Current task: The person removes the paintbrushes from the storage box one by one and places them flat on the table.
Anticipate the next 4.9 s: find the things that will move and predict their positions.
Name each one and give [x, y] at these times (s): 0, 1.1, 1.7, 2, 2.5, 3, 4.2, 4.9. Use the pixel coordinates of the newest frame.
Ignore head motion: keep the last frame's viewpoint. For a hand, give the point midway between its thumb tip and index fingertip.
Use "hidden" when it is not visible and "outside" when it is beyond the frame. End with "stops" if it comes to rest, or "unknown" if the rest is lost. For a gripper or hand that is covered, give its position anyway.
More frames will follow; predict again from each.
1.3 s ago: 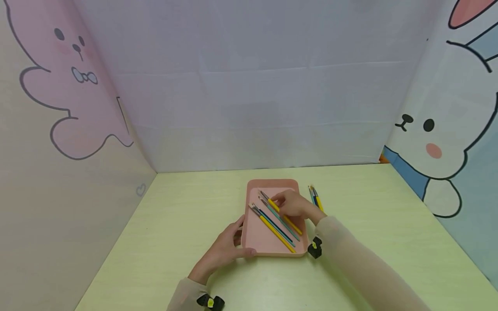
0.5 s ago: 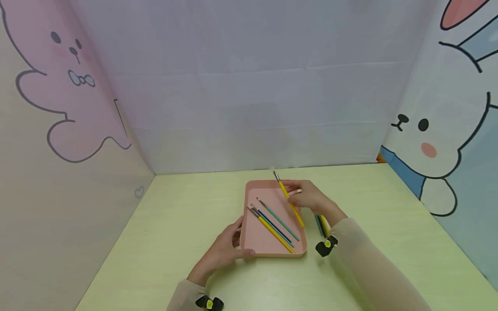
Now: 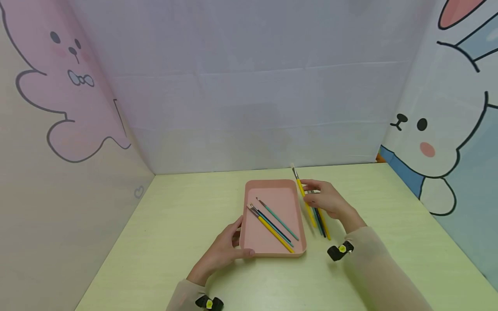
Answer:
yellow paintbrush: [304, 196] [328, 200] [327, 204] [327, 206] [325, 209] [326, 211] [322, 214] [322, 214]
right hand: [300, 190] [324, 195] [324, 200] [323, 203] [323, 204] [321, 204] [313, 195] [287, 199]

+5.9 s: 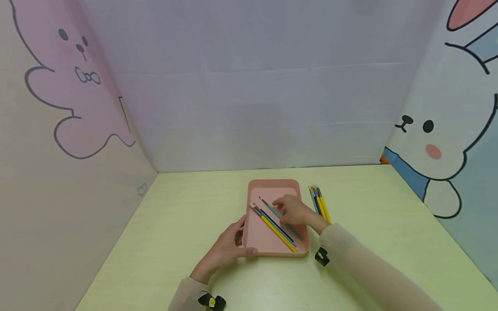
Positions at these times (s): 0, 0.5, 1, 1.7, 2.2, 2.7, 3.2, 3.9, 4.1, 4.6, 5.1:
teal paintbrush: [280, 219] [280, 218] [279, 214] [287, 198] [309, 195] [324, 196] [335, 196] [339, 203] [338, 203] [333, 207] [333, 208]
right hand: [276, 213] [275, 214] [275, 211] [283, 194] [305, 189] [321, 191] [329, 193] [331, 200] [330, 201] [329, 204] [329, 206]

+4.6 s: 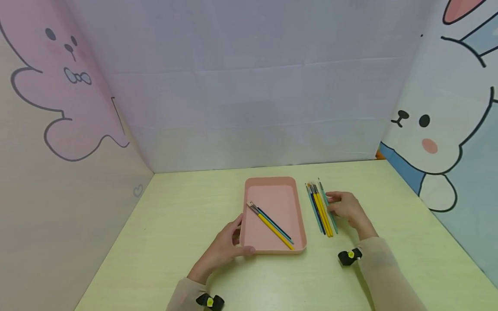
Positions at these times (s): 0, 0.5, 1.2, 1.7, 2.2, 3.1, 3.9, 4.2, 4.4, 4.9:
dark blue paintbrush: [273, 222] [273, 222] [273, 222] [273, 222] [273, 222] [273, 222] [276, 219] [276, 217] [277, 216] [276, 211]
right hand: [327, 201] [326, 203] [326, 201] [319, 194] [293, 194] [270, 215] [273, 217] [274, 216] [274, 215] [272, 208]

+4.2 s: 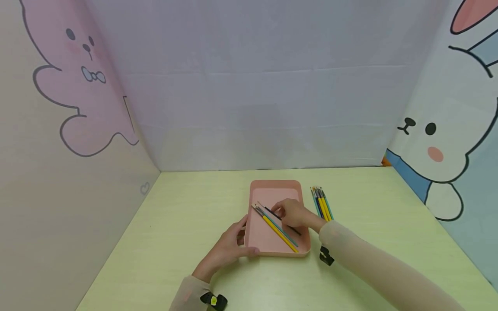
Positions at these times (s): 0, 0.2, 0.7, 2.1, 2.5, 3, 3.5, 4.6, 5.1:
dark blue paintbrush: [280, 219] [280, 218] [280, 213] [330, 200] [335, 201] [341, 202] [341, 208] [335, 215] [335, 215]
right hand: [278, 217] [278, 217] [276, 210] [327, 193] [332, 197] [337, 201] [336, 206] stops

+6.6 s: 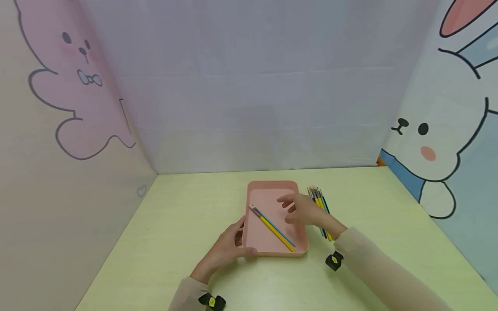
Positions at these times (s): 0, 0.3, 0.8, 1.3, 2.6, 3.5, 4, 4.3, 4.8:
teal paintbrush: [275, 226] [275, 226] [275, 226] [276, 225] [289, 198] [326, 198] [331, 198] [333, 200] [334, 206]
right hand: [280, 210] [275, 217] [274, 222] [275, 224] [289, 199] [326, 195] [331, 198] [332, 200] [333, 205]

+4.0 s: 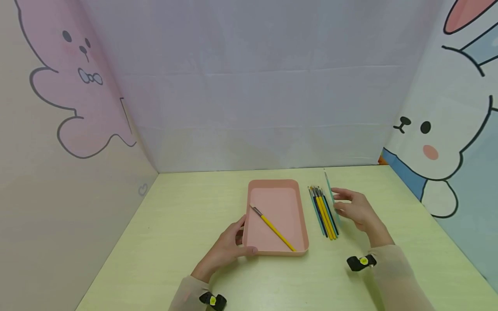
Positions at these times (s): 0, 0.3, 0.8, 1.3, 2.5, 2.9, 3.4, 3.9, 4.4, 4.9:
teal paintbrush: [331, 197] [334, 199] [335, 205] [333, 209] stops
right hand: [332, 196] [333, 199] [334, 204] [335, 208] [334, 205] [327, 200] [303, 196] [283, 203] [272, 218] [268, 226]

